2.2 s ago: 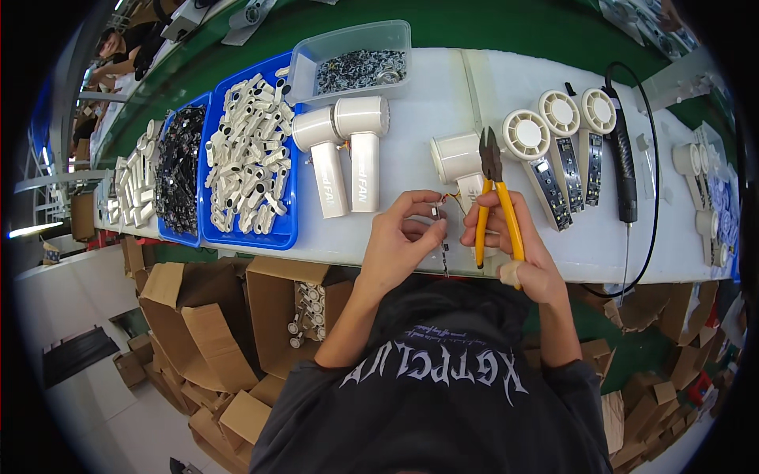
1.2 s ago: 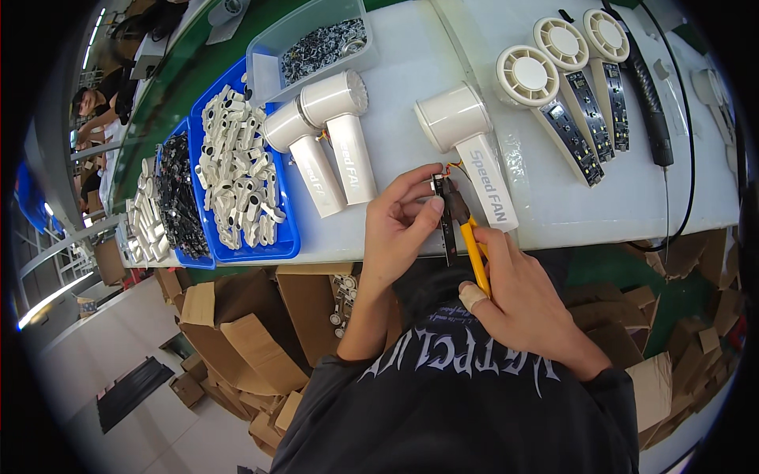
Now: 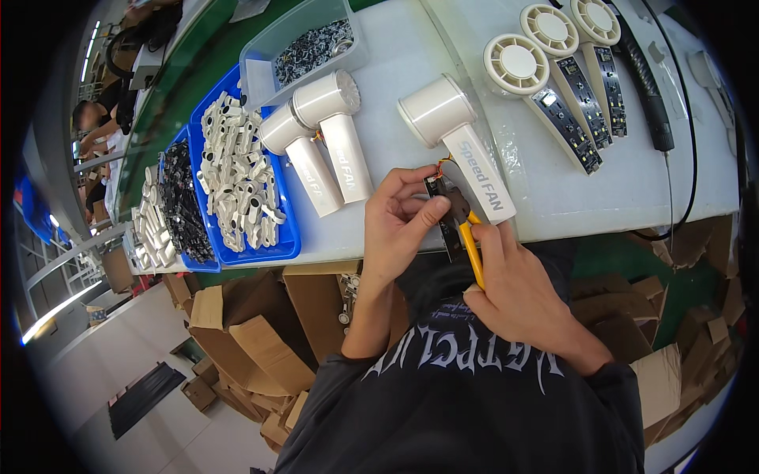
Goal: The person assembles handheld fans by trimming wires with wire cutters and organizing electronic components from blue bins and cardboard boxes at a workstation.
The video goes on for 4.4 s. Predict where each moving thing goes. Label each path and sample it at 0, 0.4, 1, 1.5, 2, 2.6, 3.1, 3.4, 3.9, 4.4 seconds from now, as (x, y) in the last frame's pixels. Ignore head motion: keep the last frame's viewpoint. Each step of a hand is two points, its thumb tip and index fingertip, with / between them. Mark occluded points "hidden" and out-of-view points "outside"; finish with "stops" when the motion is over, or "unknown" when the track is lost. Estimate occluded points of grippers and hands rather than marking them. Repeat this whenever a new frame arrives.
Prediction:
yellow-handled wire cutters: (466, 226) (479, 225) (475, 229) (486, 227) (479, 229) (469, 229) (465, 229) (464, 228) (466, 231) (467, 235)
right hand: (481, 284)/(478, 232) (498, 288)/(476, 238) (495, 292)/(479, 237) (510, 285)/(477, 240) (492, 296)/(487, 239) (487, 299)/(474, 236) (478, 295)/(472, 236) (476, 292)/(471, 234) (483, 296)/(476, 255) (478, 294)/(475, 262)

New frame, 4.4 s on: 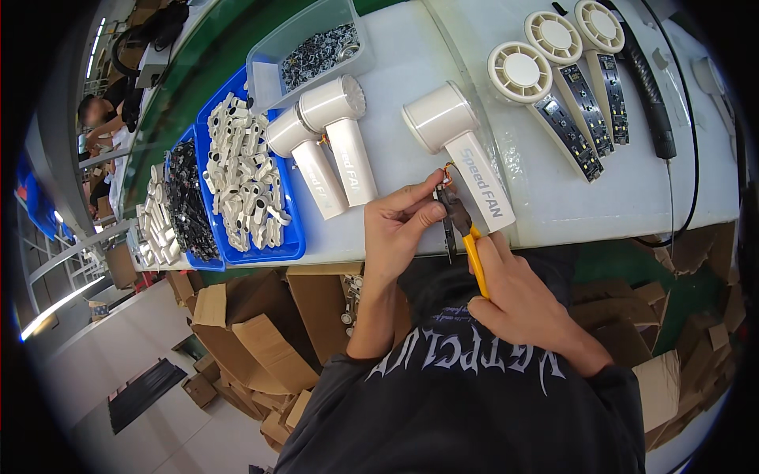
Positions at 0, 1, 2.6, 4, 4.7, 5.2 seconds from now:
yellow-handled wire cutters: (470, 239) (480, 231) (623, 183) (609, 171) (542, 146) (529, 151)
white handheld fan: (460, 145) (460, 145) (455, 140) (386, 123) stops
white handheld fan: (535, 98) (535, 98) (535, 98) (481, 130) stops
narrow black circuit board: (569, 139) (569, 139) (569, 139) hidden (457, 171) (462, 203)
left hand: (442, 209)/(438, 176) (441, 198)/(450, 176) (494, 221)/(501, 191) (504, 217)/(510, 170) (463, 194)/(458, 144) (464, 215)/(448, 176)
right hand: (479, 298)/(477, 266) (504, 294)/(480, 262) (609, 271)/(609, 213) (595, 278)/(587, 201) (541, 246)/(517, 168) (533, 250)/(506, 174)

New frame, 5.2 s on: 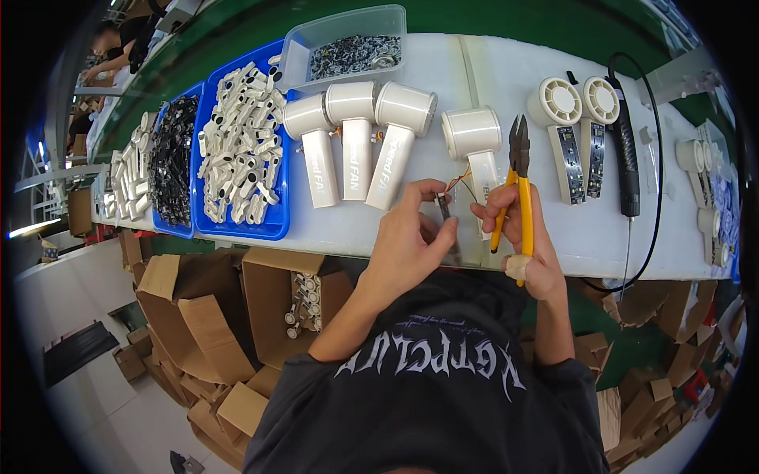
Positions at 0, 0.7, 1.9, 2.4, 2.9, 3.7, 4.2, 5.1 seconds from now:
yellow-handled wire cutters: (517, 186) (457, 249) (457, 244) (457, 244) (465, 245) (459, 252) stops
narrow black circuit board: (447, 219) (443, 231) stops
left hand: (444, 231)/(437, 194) (439, 222)/(436, 186) (438, 227)/(433, 187) (433, 226)/(431, 187) (433, 218)/(438, 182) (439, 225)/(434, 183) stops
right hand: (504, 268)/(494, 201) (453, 306)/(461, 263) (459, 295)/(463, 254) (464, 291)/(464, 255) (474, 289)/(462, 259) (467, 309)/(459, 262) (458, 300)/(458, 259) (461, 300)/(452, 262)

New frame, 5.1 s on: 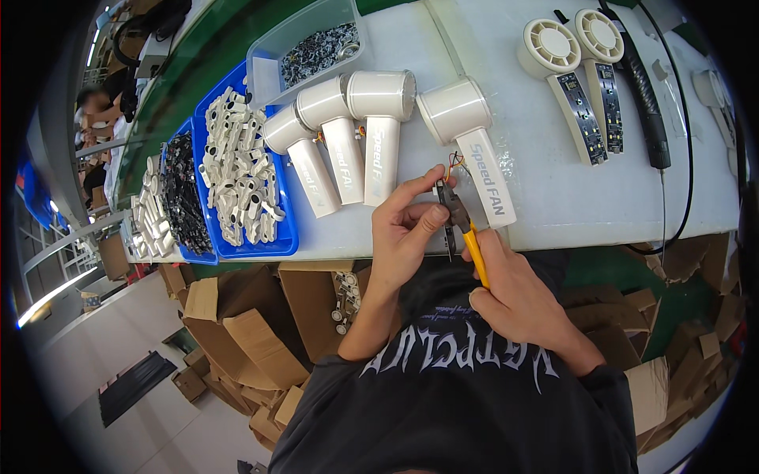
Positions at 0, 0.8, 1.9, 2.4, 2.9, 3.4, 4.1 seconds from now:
yellow-handled wire cutters: (470, 236) (474, 234) (560, 176) (586, 169) (653, 184) (646, 172) (603, 145)
white handheld fan: (471, 137) (471, 137) (471, 137) (471, 137) (441, 93) stops
white handheld fan: (562, 72) (562, 72) (562, 72) (562, 72) (562, 72) (540, 83) (532, 97)
narrow black circuit board: (584, 117) (584, 117) (584, 117) (584, 117) (584, 117) (566, 128) hidden
left hand: (444, 212)/(435, 172) (438, 199)/(444, 170) (141, 198)/(138, 187) (408, 225)/(419, 196) (479, 179)/(487, 155) (570, 171)/(572, 126) (541, 182)/(553, 141)
right hand: (484, 290)/(470, 250) (490, 288)/(467, 256) (580, 236)/(562, 191) (594, 251)/(583, 193) (636, 239)/(642, 191) (649, 214)/(643, 182) (598, 207)/(586, 142)

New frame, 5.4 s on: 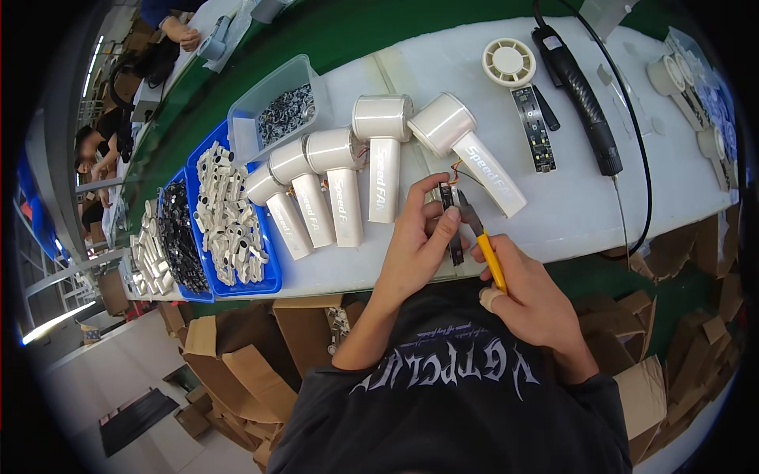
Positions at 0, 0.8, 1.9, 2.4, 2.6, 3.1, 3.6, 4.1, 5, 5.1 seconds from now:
yellow-handled wire cutters: (483, 239) (470, 235) (472, 233) (473, 234) (472, 235) (477, 233) (481, 231) (477, 245) (465, 243) (465, 243)
left hand: (456, 214)/(448, 182) (457, 217)/(445, 180) (462, 219)/(446, 180) (460, 221)/(445, 180) (457, 221)/(443, 182) (445, 208)/(444, 179) (441, 203)/(442, 176) (445, 211)/(443, 179) (448, 218)/(442, 181) (448, 218)/(442, 181)
right hand: (488, 298)/(480, 255) (474, 287)/(477, 244) (478, 286)/(480, 246) (478, 285)/(483, 251) (477, 281)/(483, 248) (490, 282)/(480, 254) (496, 282)/(483, 256) (486, 301)/(476, 269) (473, 297)/(472, 266) (471, 296)/(471, 265)

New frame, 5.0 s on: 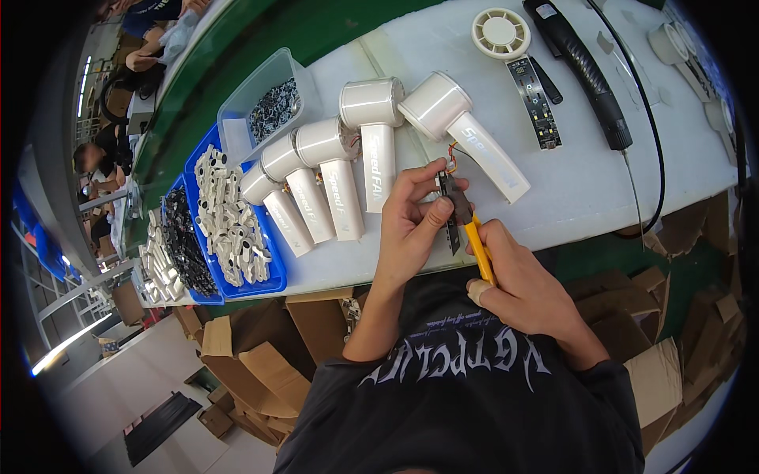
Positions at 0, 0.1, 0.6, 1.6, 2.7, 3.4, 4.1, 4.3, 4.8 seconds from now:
yellow-handled wire cutters: (471, 229) (470, 228) (471, 229) (561, 182) (603, 161) (603, 165) (573, 149) (563, 148) (543, 202)
white handheld fan: (460, 127) (460, 127) (460, 127) (460, 127) (458, 125) (423, 111) stops
white handheld fan: (514, 58) (514, 58) (514, 58) (514, 58) (514, 58) (517, 68) (519, 122) stops
narrow black circuit board: (534, 103) (534, 103) (534, 103) (534, 103) (534, 103) (537, 114) (521, 174) (512, 174) hidden
left hand: (451, 202)/(442, 163) (450, 203)/(442, 163) (444, 200)/(440, 167) (164, 250)/(146, 239) (532, 161)/(528, 119) (537, 164)/(544, 113) (517, 218)/(522, 167) (508, 221)/(515, 164) (490, 197)/(499, 156)
right hand: (481, 286)/(479, 252) (480, 284)/(478, 252) (480, 286)/(476, 249) (568, 246)/(557, 197) (618, 218)/(605, 166) (615, 230)/(598, 177) (575, 207)/(546, 148) (569, 208)/(539, 148) (528, 277)/(519, 200)

